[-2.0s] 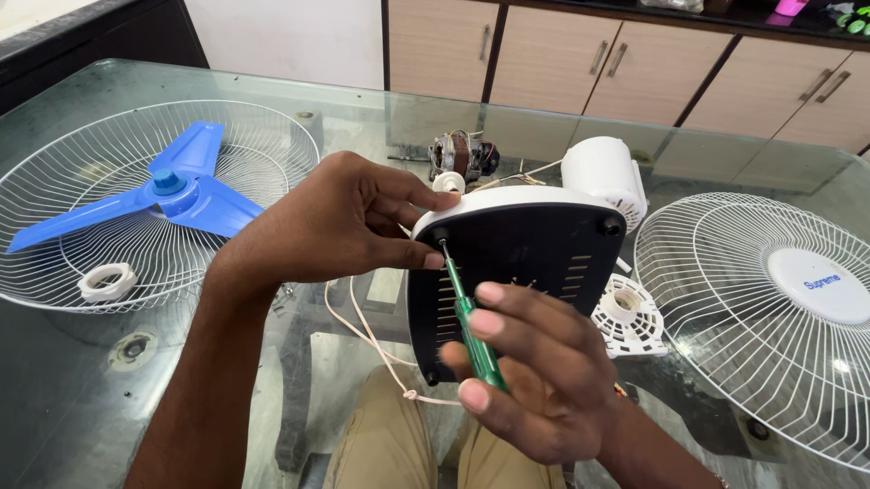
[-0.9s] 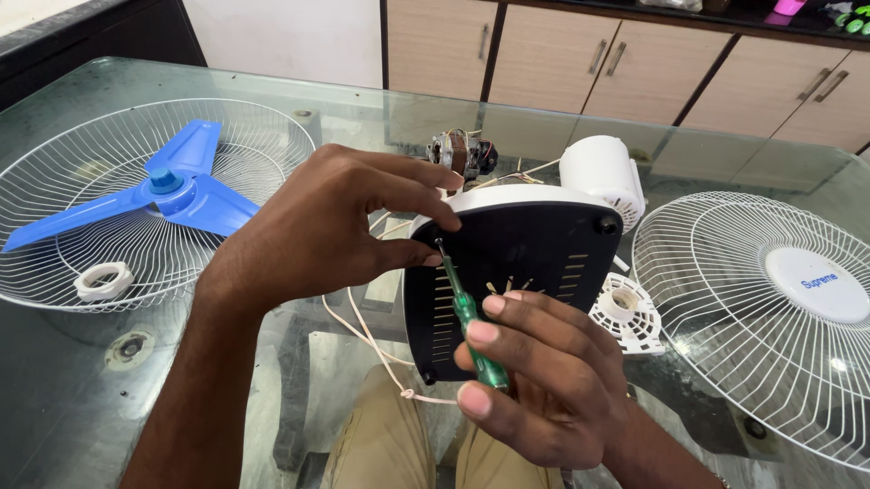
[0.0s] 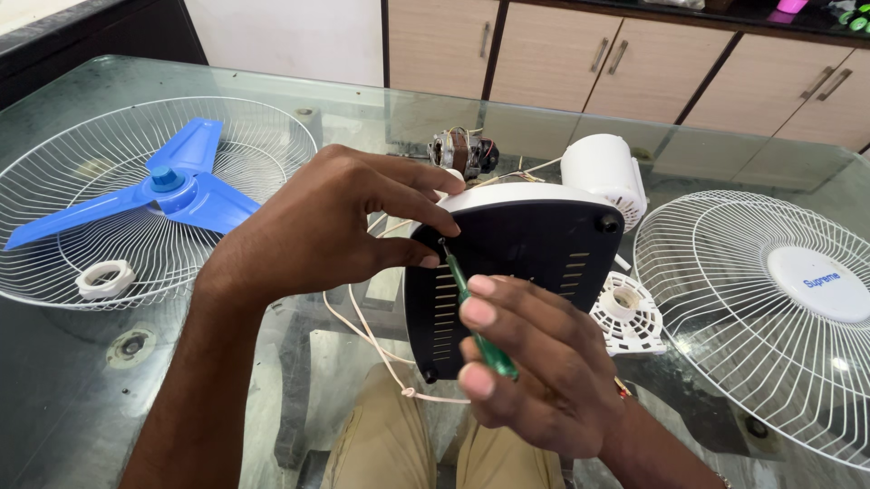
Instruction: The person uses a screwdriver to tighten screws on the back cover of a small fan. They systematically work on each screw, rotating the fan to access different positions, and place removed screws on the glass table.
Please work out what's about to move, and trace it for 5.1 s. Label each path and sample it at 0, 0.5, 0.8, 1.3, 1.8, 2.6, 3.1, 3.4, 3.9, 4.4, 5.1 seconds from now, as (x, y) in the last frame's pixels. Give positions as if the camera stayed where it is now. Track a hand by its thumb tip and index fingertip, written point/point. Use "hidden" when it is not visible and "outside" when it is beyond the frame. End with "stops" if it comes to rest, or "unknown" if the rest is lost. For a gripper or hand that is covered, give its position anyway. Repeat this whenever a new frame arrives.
left hand: (435, 259)/(455, 234) (434, 256)/(454, 235) (434, 256)/(454, 235) (438, 259)/(455, 236) (432, 267)/(461, 198) (433, 261)/(462, 208) (432, 261)/(444, 232) (435, 259)/(444, 234) (434, 262)/(443, 236) stops
right hand: (461, 348)/(472, 357) (456, 357)/(467, 368) (442, 357)/(452, 371) (463, 349)/(467, 359) (443, 351)/(449, 372) (442, 363)/(474, 381) (475, 378)/(483, 370) (430, 364)/(460, 392) (467, 376)/(484, 368) (466, 381)/(473, 371) (455, 359)/(461, 376)

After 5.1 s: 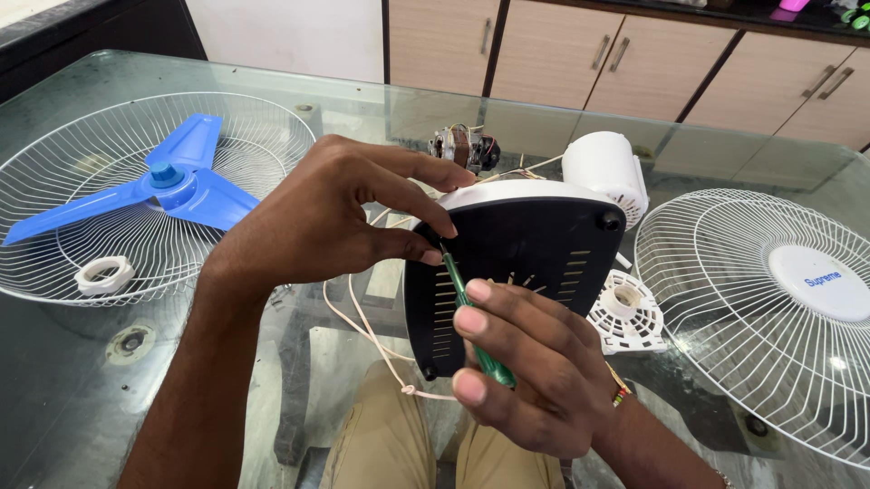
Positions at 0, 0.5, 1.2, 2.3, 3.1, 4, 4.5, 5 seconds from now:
green-handled screwdriver: (466, 308) (460, 320) (466, 322) (460, 278) (470, 323) (649, 255) (650, 184) (548, 234)
black and white fan base: (511, 276) (511, 277) (511, 278) (512, 276) (512, 272) (504, 277) (500, 276) (493, 275)
black rubber foot with screw: (442, 240) (440, 240) (440, 239) (441, 240) (444, 243) (456, 247) (446, 242) (369, 235)
left hand: (437, 261)/(450, 232) (434, 259)/(450, 231) (435, 260)/(451, 229) (436, 256)/(454, 233) (439, 254)/(460, 233) (449, 280)/(469, 237) (441, 269)/(459, 236) (358, 249)/(382, 219)
right hand: (457, 352)/(463, 368) (430, 350)/(436, 390) (449, 358)/(466, 392) (457, 361)/(460, 394) (447, 353)/(451, 374) (664, 280)/(803, 247) (654, 183)/(666, 113) (508, 238)/(505, 205)

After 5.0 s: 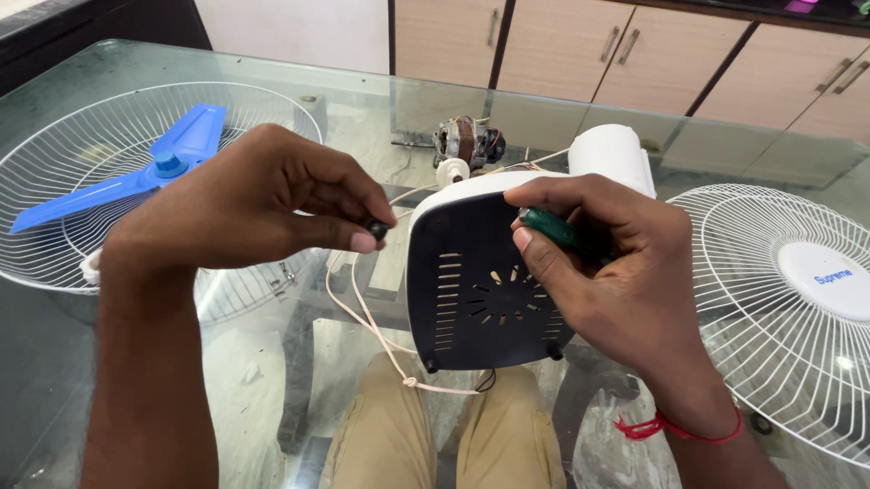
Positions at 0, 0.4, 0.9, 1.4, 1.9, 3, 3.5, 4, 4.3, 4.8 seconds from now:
green-handled screwdriver: (560, 232) (565, 225) (573, 225) (577, 222) (582, 221) (585, 228) (585, 217) (597, 184) (689, 146) (789, 161)
black and white fan base: (503, 273) (504, 275) (507, 278) (509, 272) (511, 274) (512, 278) (506, 274) (496, 278) (508, 276) (478, 268)
black rubber foot with screw: (378, 231) (338, 222) (276, 282) (241, 305) (244, 321) stops
left hand: (366, 244)/(390, 214) (343, 231)/(350, 212) (272, 292)/(285, 286) (243, 314)/(250, 297) (252, 327)/(244, 313) (256, 324)/(263, 302) (292, 289)/(285, 264) (406, 237)/(391, 209) (515, 234)/(503, 161) (487, 234)/(481, 159)
right hand: (519, 235)/(516, 202) (525, 232)/(526, 190) (532, 224)/(528, 190) (539, 218)/(533, 184) (541, 218)/(537, 186) (544, 222)/(540, 190) (548, 216)/(541, 170) (570, 180)/(593, 144) (675, 169)/(679, 110) (777, 185)/(768, 115)

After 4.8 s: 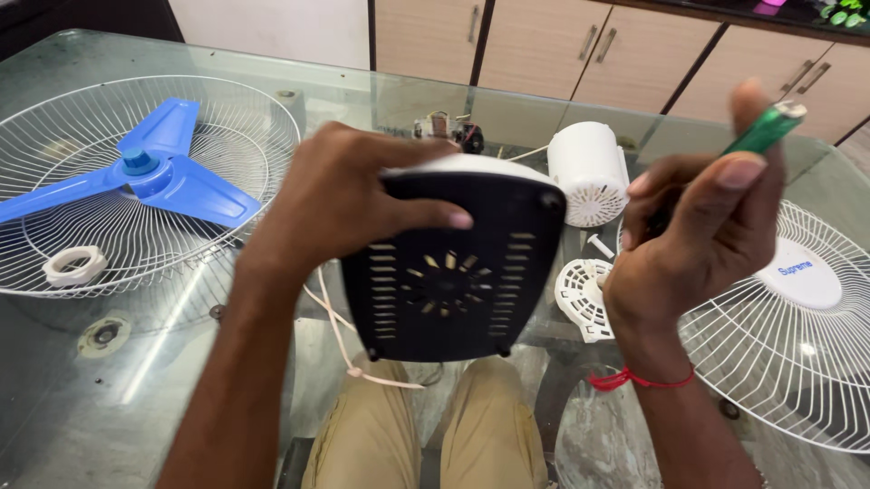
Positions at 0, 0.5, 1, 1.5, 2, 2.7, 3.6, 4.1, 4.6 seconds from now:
green-handled screwdriver: (741, 149) (658, 210) (584, 298) (562, 293) (560, 293) (536, 295) (533, 287) (533, 285) (558, 278)
black and white fan base: (450, 259) (428, 263) (425, 274) stops
left hand: (459, 226)/(452, 150) (428, 229)/(419, 155) (512, 250)/(490, 165) (513, 237)/(488, 163) stops
right hand: (729, 173)/(722, 106) (640, 227)/(638, 191) (543, 293)/(586, 265) (520, 286)/(559, 263) (518, 290)/(555, 262) (493, 272)/(541, 286) (548, 339)/(551, 250) (543, 337)/(540, 245) (604, 342)/(552, 238)

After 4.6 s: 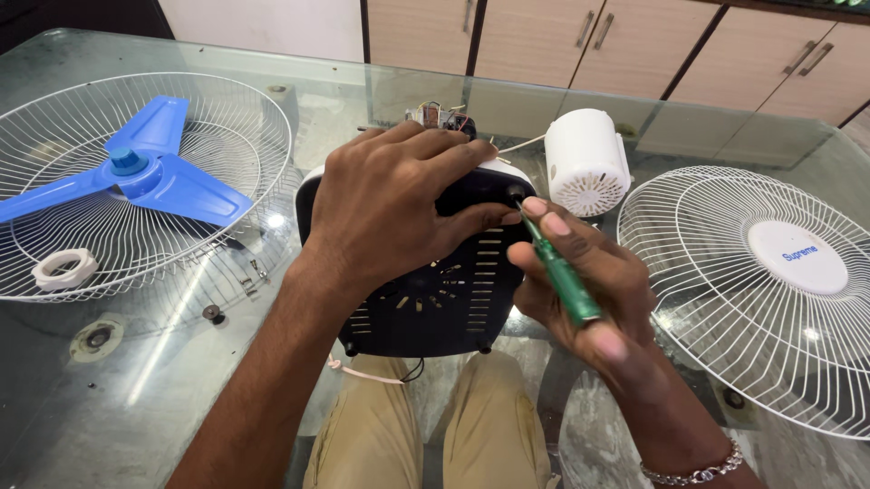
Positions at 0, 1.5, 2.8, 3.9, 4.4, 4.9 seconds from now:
green-handled screwdriver: (556, 268) (536, 271) (546, 274) (545, 273) (538, 269) (544, 267)
right hand: (604, 331)/(550, 226) (519, 316)/(549, 298) (557, 323)/(549, 243) (516, 261)/(563, 323) (515, 308)/(550, 305) (501, 257)/(568, 325)

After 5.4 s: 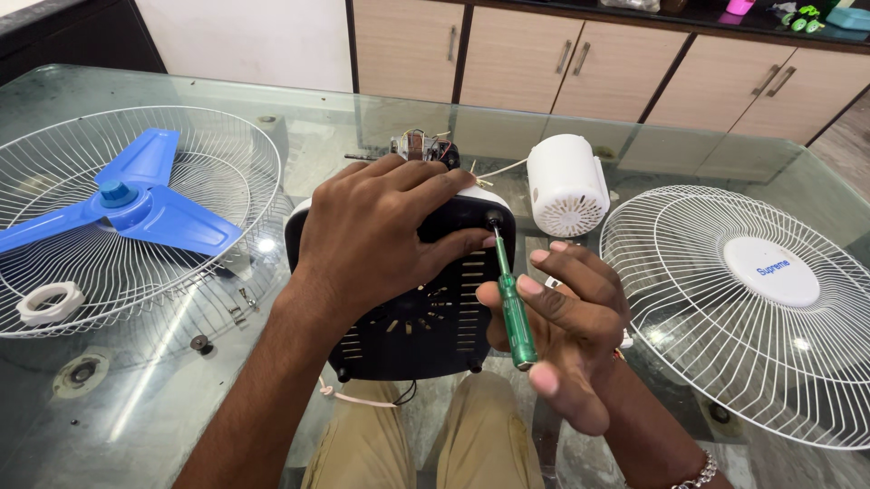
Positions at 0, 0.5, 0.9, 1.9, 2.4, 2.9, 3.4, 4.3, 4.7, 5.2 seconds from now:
green-handled screwdriver: (511, 299) (516, 299) (519, 299) (521, 295) (527, 292) (528, 290) (516, 294) (522, 287) (521, 269) (527, 273)
black and white fan base: (405, 287) (405, 286) (405, 287) (405, 290) (408, 290) (406, 290) (409, 283) (413, 274) (404, 265) (403, 273)
left hand: (490, 242)/(464, 180) (489, 243)/(463, 179) (490, 246)/(461, 182) (490, 248)/(463, 182) (494, 245)/(468, 181) (492, 248)/(465, 180) (494, 243)/(471, 176) (494, 240)/(470, 175) (490, 227)/(466, 159) (492, 233)/(465, 166)
right hand: (475, 291)/(539, 358) (470, 316)/(545, 360) (488, 302)/(547, 352) (503, 333)/(524, 327) (502, 326)/(543, 326) (531, 338)/(535, 290) (511, 351)/(531, 307) (531, 349)/(543, 291) (519, 320)/(534, 281) (558, 330)/(550, 269)

